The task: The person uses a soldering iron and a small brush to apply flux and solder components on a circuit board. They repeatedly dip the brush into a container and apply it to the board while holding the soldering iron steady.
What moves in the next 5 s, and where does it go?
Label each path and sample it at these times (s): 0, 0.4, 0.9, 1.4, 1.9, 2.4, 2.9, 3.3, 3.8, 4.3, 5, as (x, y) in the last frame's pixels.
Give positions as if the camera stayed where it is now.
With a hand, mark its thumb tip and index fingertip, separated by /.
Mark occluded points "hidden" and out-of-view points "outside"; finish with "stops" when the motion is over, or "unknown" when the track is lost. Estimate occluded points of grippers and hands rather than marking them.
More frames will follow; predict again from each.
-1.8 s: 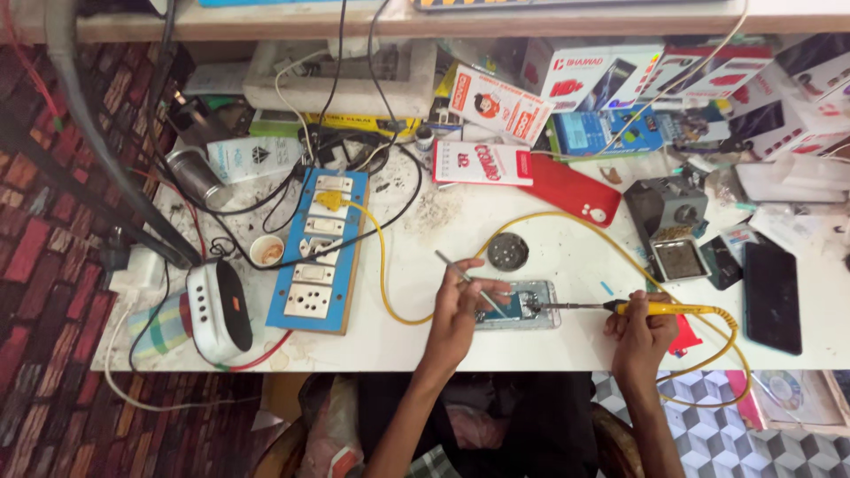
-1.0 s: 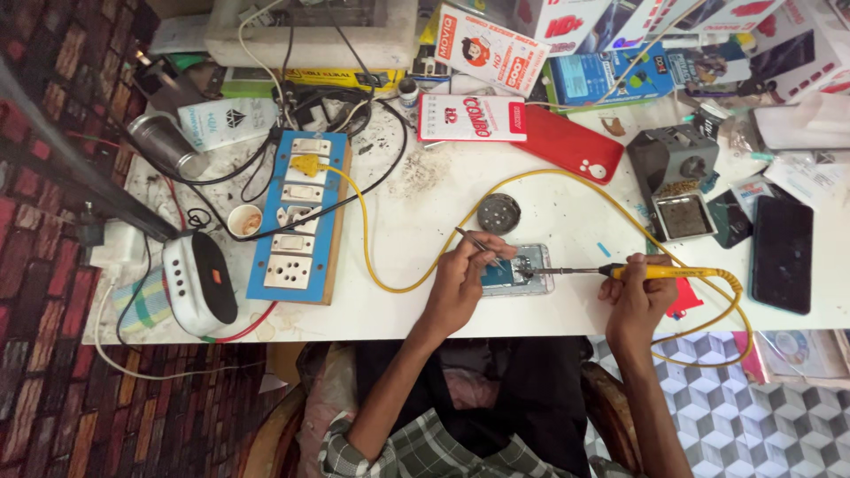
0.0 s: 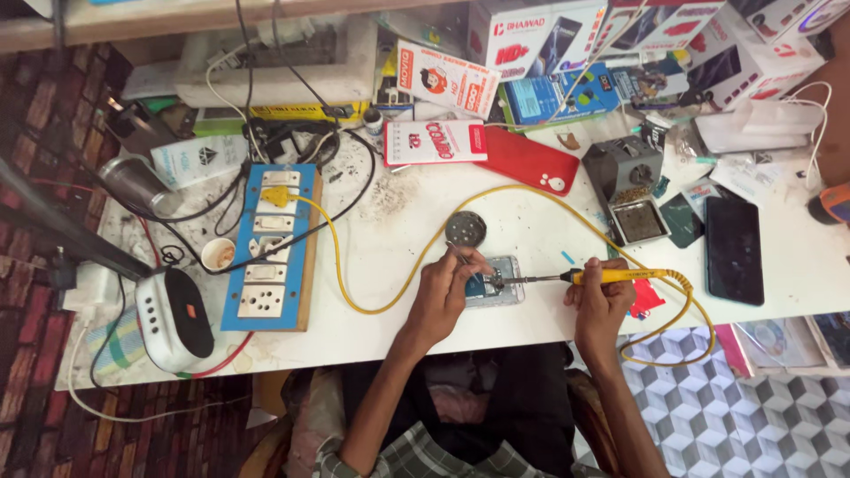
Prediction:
yellow soldering iron: (580, 276) (592, 271) (598, 264) (587, 268) (590, 270) (591, 277) (588, 276) (586, 275) stops
thin metal tweezers: (471, 264) (470, 263) (462, 256) (465, 258) (464, 261) (468, 264) (465, 262) (465, 265) (468, 269) (465, 268) (450, 257)
left hand: (468, 263)/(477, 259) (473, 266)/(479, 262) (463, 263)/(471, 264) (465, 257)/(474, 253) (462, 260)/(472, 252) (470, 270)/(477, 270) (468, 271)/(475, 271) (469, 266)/(472, 273) (470, 271)/(476, 280) (468, 270)/(472, 278) (444, 259)/(458, 255)
right hand: (596, 259)/(590, 273) (613, 253)/(602, 265) (620, 250)/(610, 265) (607, 250)/(602, 264) (608, 252)/(607, 269) (609, 260)/(607, 272) (608, 261)/(601, 274) (607, 257)/(598, 270) (611, 257)/(604, 269) (605, 254)/(598, 264) (604, 252)/(599, 265)

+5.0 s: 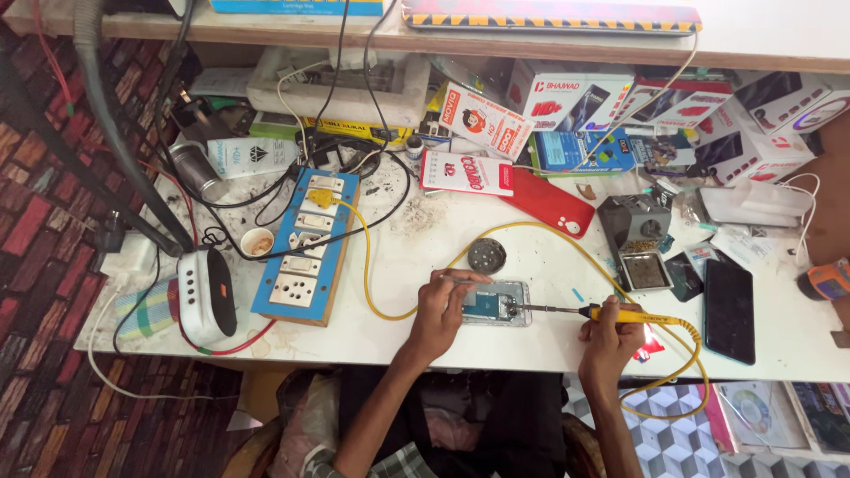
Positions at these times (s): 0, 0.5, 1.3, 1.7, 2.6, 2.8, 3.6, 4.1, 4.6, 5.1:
thin metal tweezers: (470, 281) (481, 293) (479, 289) (481, 288) (488, 287) (490, 289) (470, 270) (484, 287) stops
left hand: (464, 282)/(478, 281) (474, 290)/(487, 287) (479, 287)/(486, 279) (478, 288)/(489, 281) (487, 286)/(495, 284) (486, 288)/(494, 284) (472, 276)/(485, 266) (477, 287)/(487, 282) stops

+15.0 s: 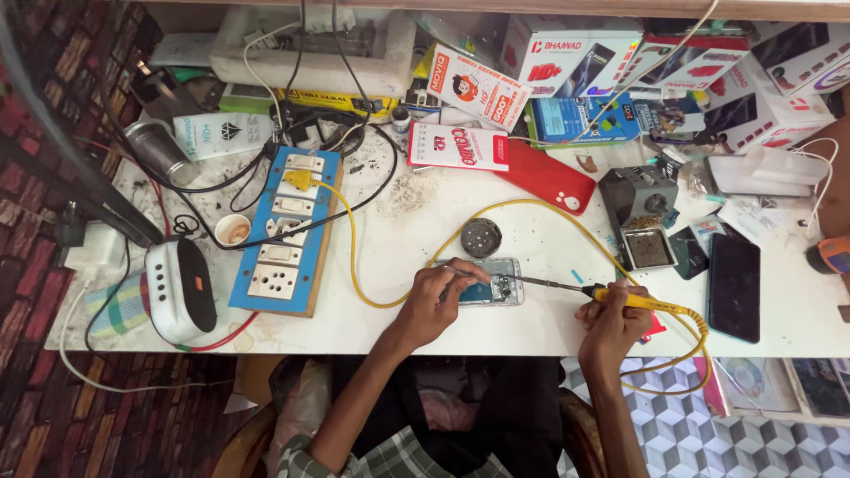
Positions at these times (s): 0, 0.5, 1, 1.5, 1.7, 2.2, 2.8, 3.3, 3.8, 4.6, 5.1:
thin metal tweezers: (470, 275) (471, 274) (469, 274) (472, 276) (474, 274) (471, 272) (477, 272) (461, 271) (407, 234) (458, 250) (461, 256)
left hand: (462, 277)/(478, 280) (472, 277)/(475, 281) (470, 276)/(482, 279) (465, 278)/(481, 284) (466, 273)/(480, 274) (468, 272)/(474, 281) (469, 273)/(485, 275) (459, 269)/(475, 267) (400, 240)/(405, 214) (463, 246)/(468, 234) (464, 250)/(471, 242)

